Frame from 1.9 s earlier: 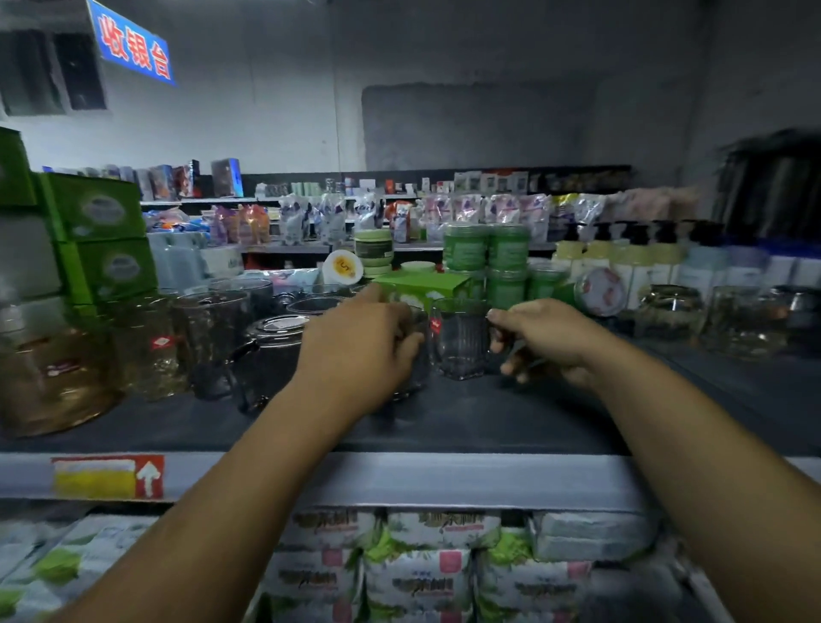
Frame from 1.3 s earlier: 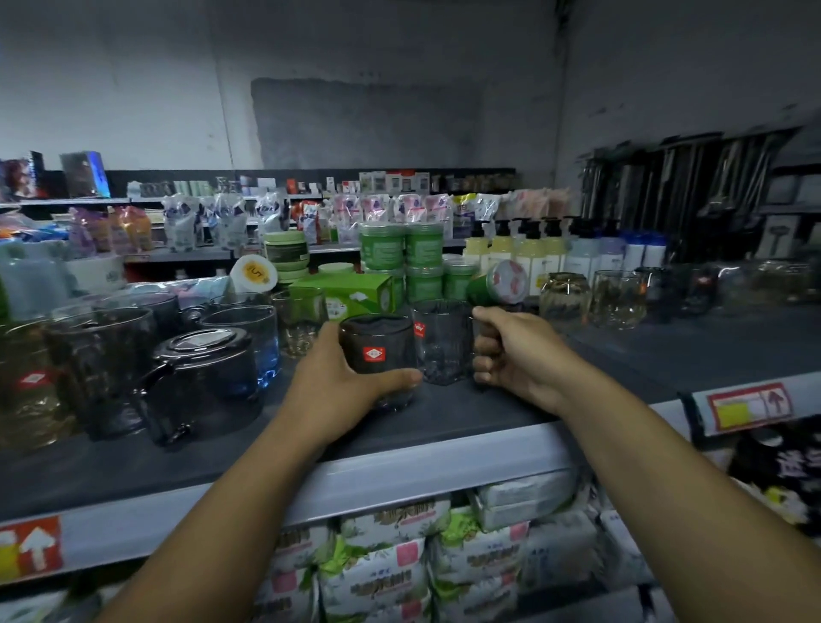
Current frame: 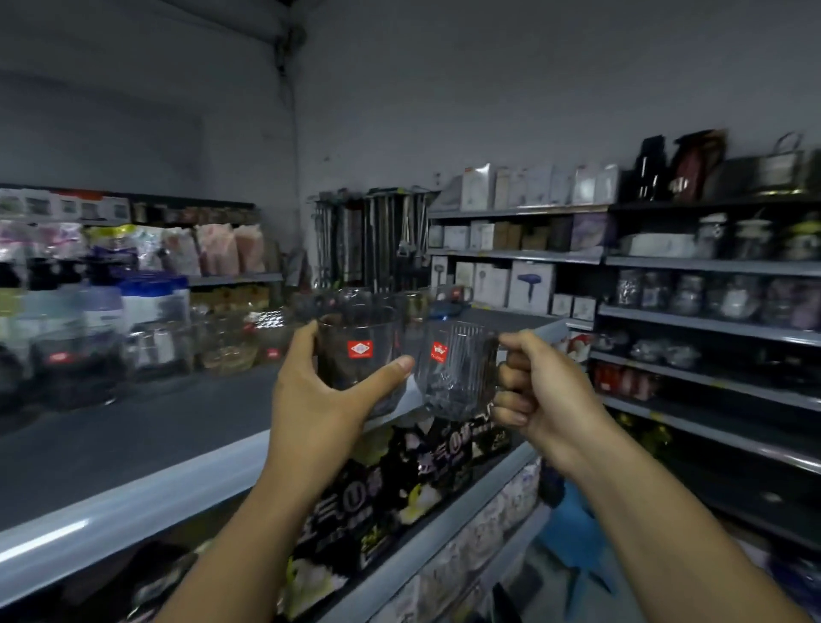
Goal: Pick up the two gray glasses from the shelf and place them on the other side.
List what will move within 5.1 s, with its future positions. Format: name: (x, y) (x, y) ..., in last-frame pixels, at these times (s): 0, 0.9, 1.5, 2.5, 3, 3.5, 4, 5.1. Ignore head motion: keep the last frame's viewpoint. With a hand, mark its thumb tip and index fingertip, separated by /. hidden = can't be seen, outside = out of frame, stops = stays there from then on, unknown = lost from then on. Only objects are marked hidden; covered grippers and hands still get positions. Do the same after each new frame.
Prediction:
gray glass mug with red diamond label: (359, 360) (461, 301) (474, 297) (473, 306) (474, 304) (371, 316) (58, 382) (64, 384)
ribbed gray glass mug with red crown label: (457, 370) (498, 299) (495, 297) (494, 295) (499, 293) (505, 290) hidden hidden
left hand: (411, 361)/(357, 320) (472, 302)/(438, 295) (483, 302)/(443, 290) (478, 313)/(437, 297) (482, 309)/(439, 297) (368, 331)/(341, 309) (64, 426)/(71, 362) (43, 437)/(58, 403)
right hand: (502, 343)/(536, 364) (492, 288)/(511, 294) (491, 286)/(495, 292) (471, 306)/(474, 294) (469, 300)/(469, 284) (369, 348)/(351, 321) (69, 424)/(81, 384) (104, 403)/(113, 379)

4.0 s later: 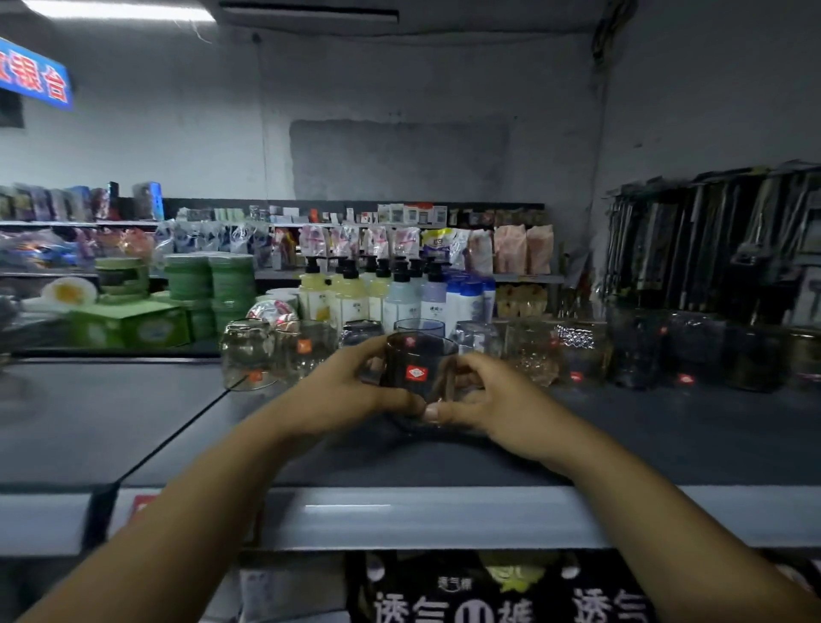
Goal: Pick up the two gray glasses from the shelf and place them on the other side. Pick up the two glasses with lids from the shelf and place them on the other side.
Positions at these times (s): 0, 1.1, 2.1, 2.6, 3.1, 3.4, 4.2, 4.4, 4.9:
left hand: (412, 411)/(422, 355) (396, 410)/(407, 384) outside outside outside outside outside outside outside
right hand: (419, 416)/(425, 376) (433, 391)/(440, 371) outside outside outside outside outside outside outside

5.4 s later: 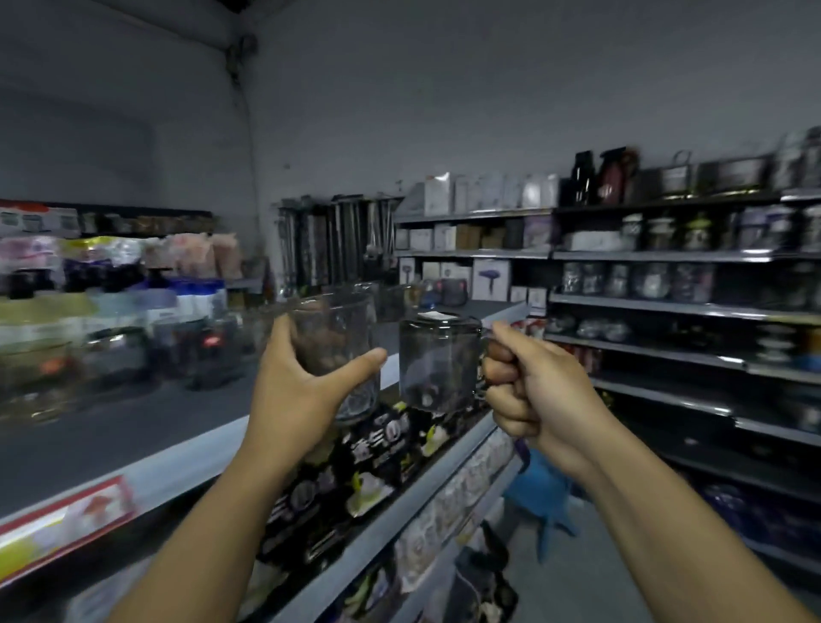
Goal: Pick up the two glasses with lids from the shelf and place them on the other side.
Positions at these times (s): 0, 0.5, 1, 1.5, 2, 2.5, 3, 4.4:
tall gray glass mug: (336, 356) (436, 301) (409, 299) (392, 312) (394, 313) stops
dark smoked glass mug: (440, 362) (493, 304) (463, 293) (426, 300) (419, 302) (419, 306) (423, 303) (415, 303)
left hand: (385, 349)/(335, 317) (467, 294)/(438, 280) (450, 290)/(414, 282) (428, 302)/(393, 293) (429, 300)/(388, 284) (417, 314)/(392, 284) (430, 307)/(394, 279) (420, 296)/(384, 280)
right hand: (494, 324)/(519, 360) (526, 282)/(539, 299) (484, 272)/(498, 284) (439, 279)/(447, 293) (434, 316)/(435, 309) (441, 314)/(434, 311) (443, 315)/(437, 308) (424, 301)/(423, 286)

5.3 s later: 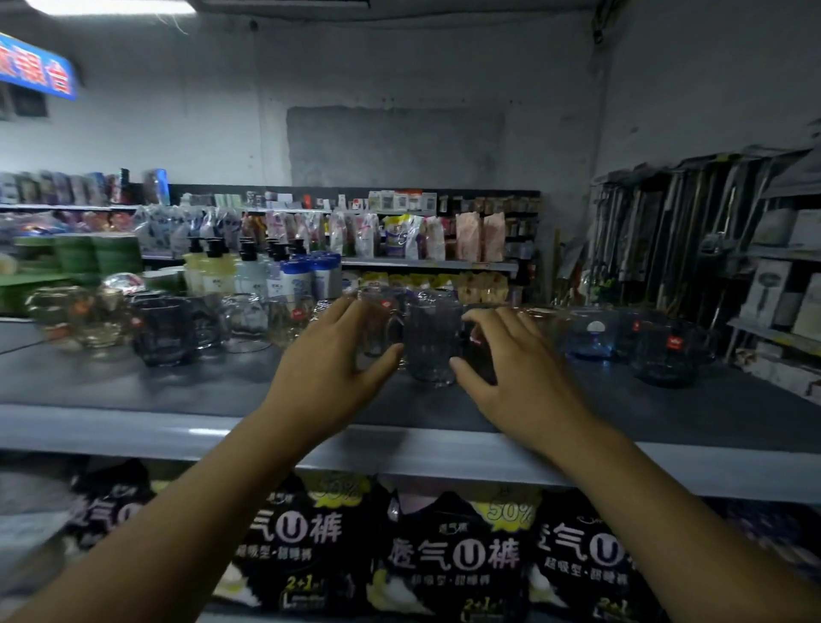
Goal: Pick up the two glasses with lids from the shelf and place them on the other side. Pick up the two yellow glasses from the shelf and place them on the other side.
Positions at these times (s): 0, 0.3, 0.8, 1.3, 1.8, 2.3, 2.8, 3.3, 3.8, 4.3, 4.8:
amber glass mug with swan label: hidden hidden hidden outside outside outside outside outside outside outside (13, 351)
ribbed yellow glass mug with red label: hidden hidden hidden outside outside outside outside outside outside outside (124, 381)
left hand: (403, 348)/(387, 321) (215, 388)/(209, 357) outside outside outside outside outside outside outside outside outside/(8, 303)
right hand: (454, 357)/(467, 317) (250, 387)/(265, 347) outside outside outside outside outside outside outside outside (104, 360)/(40, 382)

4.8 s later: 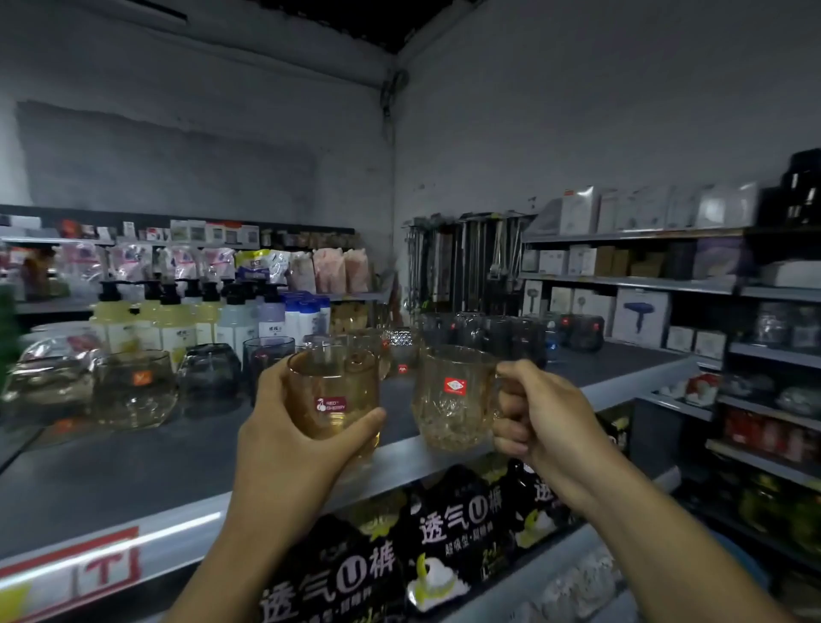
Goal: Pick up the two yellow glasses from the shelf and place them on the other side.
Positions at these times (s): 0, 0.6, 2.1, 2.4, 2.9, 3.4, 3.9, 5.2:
amber glass mug with swan label: (333, 401) (367, 364) (370, 380) (380, 379) (452, 351) (555, 351) (620, 332) (567, 337)
ribbed yellow glass mug with red label: (455, 397) (412, 377) (385, 369) (391, 365) stops
left hand: (386, 421)/(317, 354) (403, 370)/(341, 334) (401, 383)/(342, 346) (409, 385)/(355, 345) (473, 360)/(437, 325) (570, 370)/(532, 333) (606, 345)/(592, 320) (559, 338)/(543, 321)
right hand: (499, 371)/(511, 387) (440, 349)/(449, 353) (394, 371)/(390, 347) (406, 356)/(404, 336) (462, 381)/(462, 336) (557, 378)/(564, 337) (616, 348)/(611, 319) (563, 351)/(556, 334)

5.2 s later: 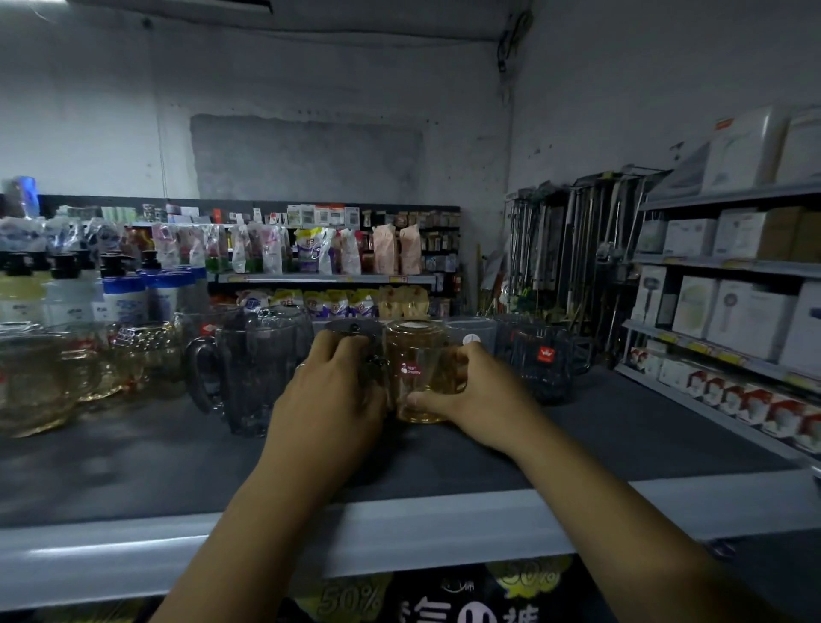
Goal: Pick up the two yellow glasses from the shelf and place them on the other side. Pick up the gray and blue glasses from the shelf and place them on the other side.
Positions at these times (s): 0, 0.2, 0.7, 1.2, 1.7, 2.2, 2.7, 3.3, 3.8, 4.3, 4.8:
amber glass mug with swan label: (422, 371) (421, 371) (420, 370) (421, 368) (380, 368) hidden hidden hidden hidden hidden hidden
left hand: (378, 374)/(368, 333) (378, 378)/(366, 329) (378, 378)/(367, 333) (366, 366)/(368, 342) (122, 474)/(155, 415) unknown
right hand: (402, 399)/(443, 359) (400, 395)/(445, 358) (409, 396)/(445, 361) (417, 397)/(445, 362) (264, 438)/(294, 385) outside unknown

